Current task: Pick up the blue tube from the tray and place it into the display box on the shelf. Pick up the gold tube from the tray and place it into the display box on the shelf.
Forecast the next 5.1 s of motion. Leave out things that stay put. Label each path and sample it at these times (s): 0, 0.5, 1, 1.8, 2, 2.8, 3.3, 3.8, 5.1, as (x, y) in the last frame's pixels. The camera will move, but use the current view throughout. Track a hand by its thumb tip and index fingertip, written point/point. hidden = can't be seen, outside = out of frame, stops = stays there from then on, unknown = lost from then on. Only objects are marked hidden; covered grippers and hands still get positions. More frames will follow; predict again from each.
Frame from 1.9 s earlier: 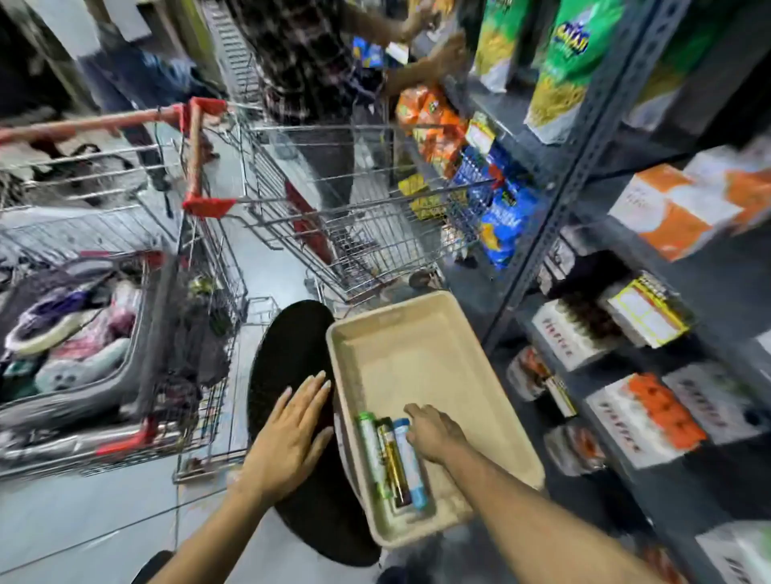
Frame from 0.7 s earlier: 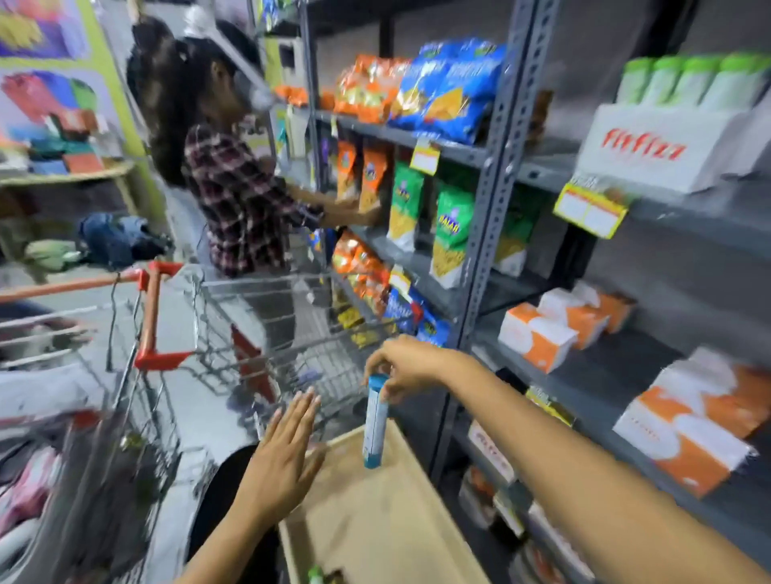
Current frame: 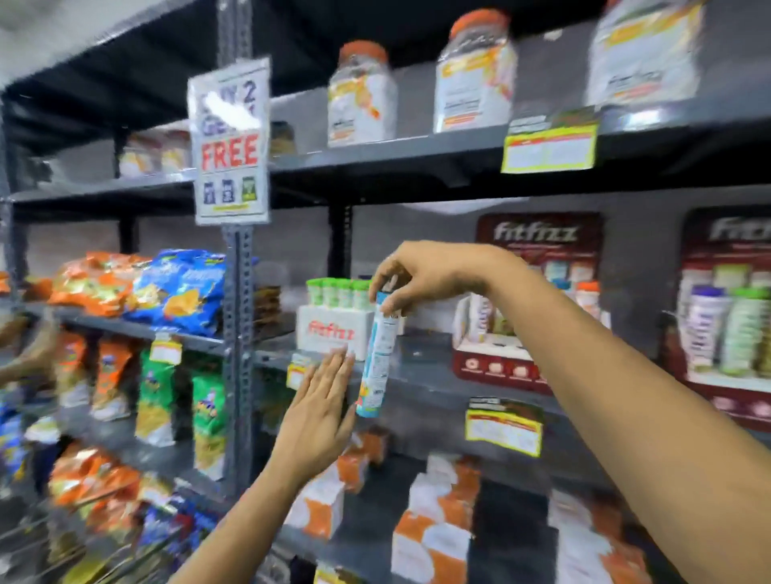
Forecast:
blue tube: (378, 355) (634, 319) outside outside outside outside stops
gold tube: outside outside outside outside outside outside outside outside (209, 470)
left hand: (358, 403)/(351, 355) (593, 373)/(578, 321) (720, 412)/(682, 355) (693, 415)/(641, 393) (695, 417)/(643, 393) (675, 407)/(641, 357) outside outside (207, 511)/(194, 465)
right hand: (383, 312)/(375, 305) (653, 259)/(618, 258) outside outside outside (759, 226)/(738, 213) (248, 549)/(250, 530) outside (226, 417)/(217, 405)

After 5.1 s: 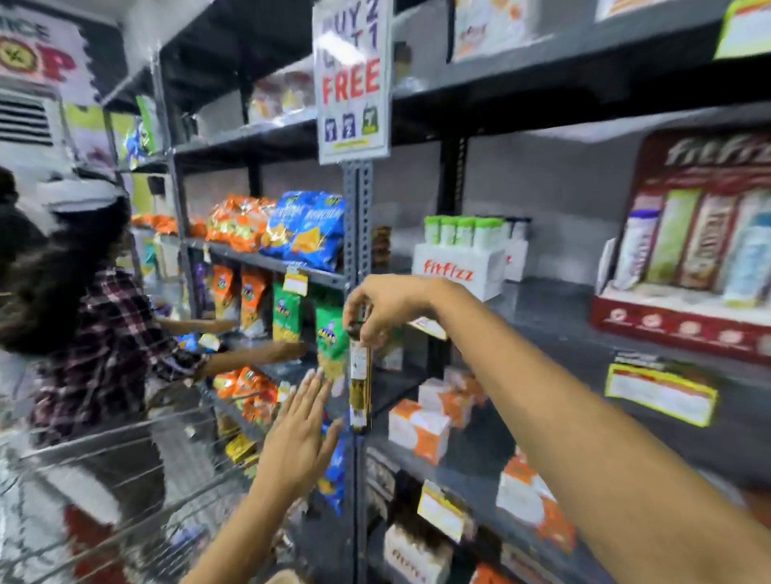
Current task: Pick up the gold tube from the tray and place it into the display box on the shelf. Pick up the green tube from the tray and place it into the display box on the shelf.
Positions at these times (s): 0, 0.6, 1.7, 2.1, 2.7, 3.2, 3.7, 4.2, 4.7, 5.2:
gold tube: (359, 379) (564, 263) (713, 248) (718, 251) (714, 257) stops
green tube: outside outside outside outside outside outside outside outside outside (268, 450)
left hand: (345, 416)/(331, 378) (531, 318)/(526, 277) (615, 329)/(580, 304) (615, 329)/(581, 304) (604, 315)/(582, 293) (361, 484)/(347, 432) outside outside outside (261, 514)/(251, 465)
right hand: (362, 338)/(352, 328) (564, 207)/(554, 207) (702, 202)/(706, 202) (715, 199)/(723, 203) (692, 197)/(694, 179) (394, 382)/(391, 366) outside outside outside (287, 395)/(273, 404)

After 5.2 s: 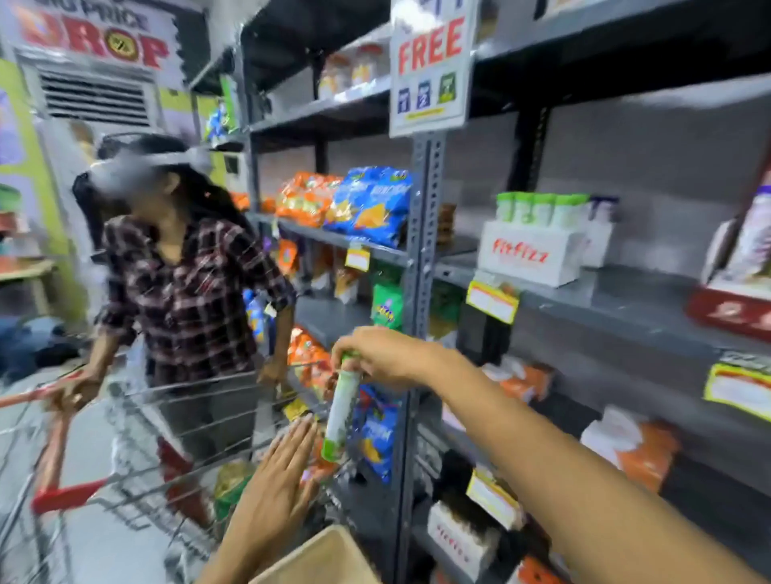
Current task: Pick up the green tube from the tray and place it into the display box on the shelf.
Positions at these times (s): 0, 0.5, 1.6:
green tube: (341, 407) (588, 230) outside
left hand: (325, 467)/(316, 423) (540, 327)/(529, 287) (685, 318)/(660, 295)
right hand: (354, 361)/(340, 368) (588, 174)/(573, 180) outside

